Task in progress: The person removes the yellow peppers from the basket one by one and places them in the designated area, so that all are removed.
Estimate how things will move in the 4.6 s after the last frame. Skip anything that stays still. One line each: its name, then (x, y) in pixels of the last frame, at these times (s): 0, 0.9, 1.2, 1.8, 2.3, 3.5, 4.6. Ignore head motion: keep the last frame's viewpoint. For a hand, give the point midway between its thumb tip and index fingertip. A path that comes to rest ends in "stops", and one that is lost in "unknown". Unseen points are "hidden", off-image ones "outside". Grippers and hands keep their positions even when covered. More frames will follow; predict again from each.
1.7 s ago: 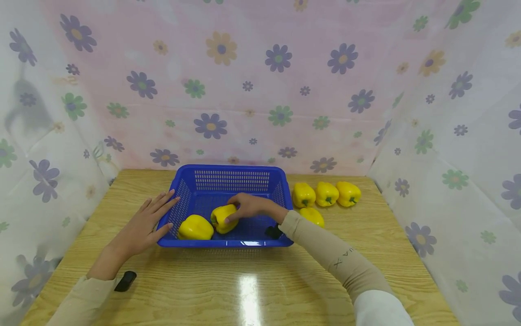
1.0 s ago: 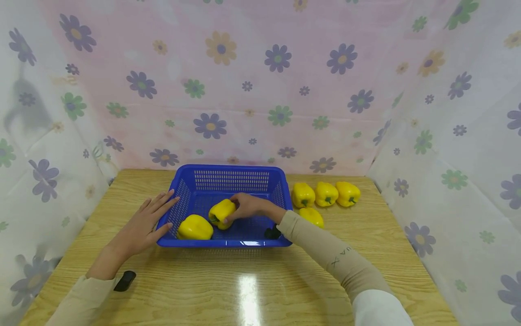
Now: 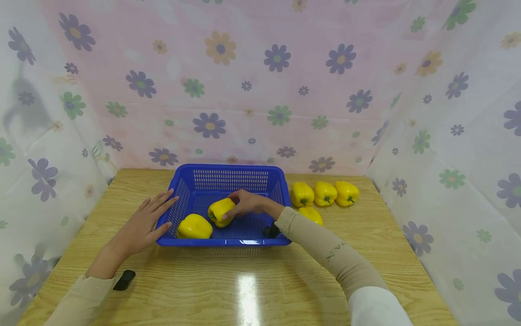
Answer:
yellow bell pepper: (221, 212) (218, 206) (219, 206) (222, 188) (226, 179) (264, 178) (326, 194)
right hand: (229, 208) (226, 205) (227, 204) (228, 187) (231, 178) (271, 177) (335, 194)

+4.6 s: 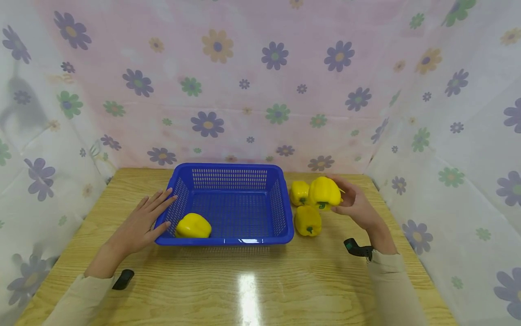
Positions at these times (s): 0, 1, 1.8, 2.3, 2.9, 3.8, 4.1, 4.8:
yellow bell pepper: (324, 193) (336, 218) (333, 219) stops
right hand: (333, 193) (345, 216) (342, 217) (342, 216) (346, 217) (329, 195) (289, 186) (225, 200)

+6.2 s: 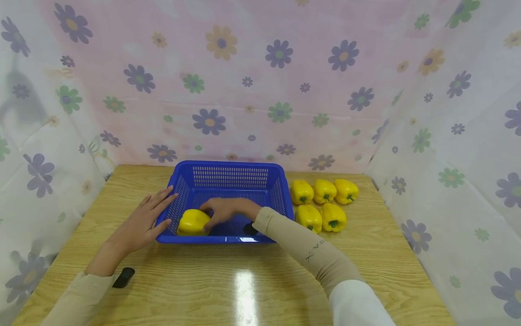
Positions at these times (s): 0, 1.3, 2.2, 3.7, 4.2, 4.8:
yellow bell pepper: (194, 223) (191, 219) (193, 212) (211, 179) (245, 169) (293, 180)
right hand: (204, 224) (199, 217) (198, 211) (219, 178) (253, 169) (303, 180)

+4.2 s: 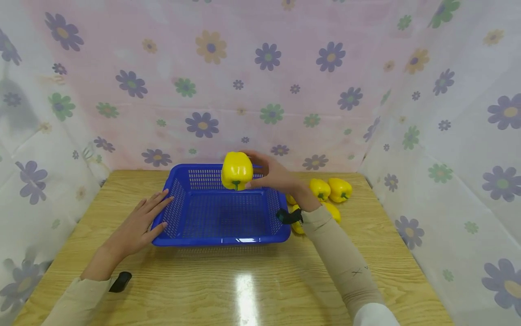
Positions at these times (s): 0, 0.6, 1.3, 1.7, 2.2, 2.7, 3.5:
yellow bell pepper: (237, 170) (285, 180) (344, 194) (358, 209) (355, 220) (353, 218) (351, 216)
right hand: (246, 169) (295, 179) (355, 195) (369, 208) (365, 217) (362, 216) (362, 215)

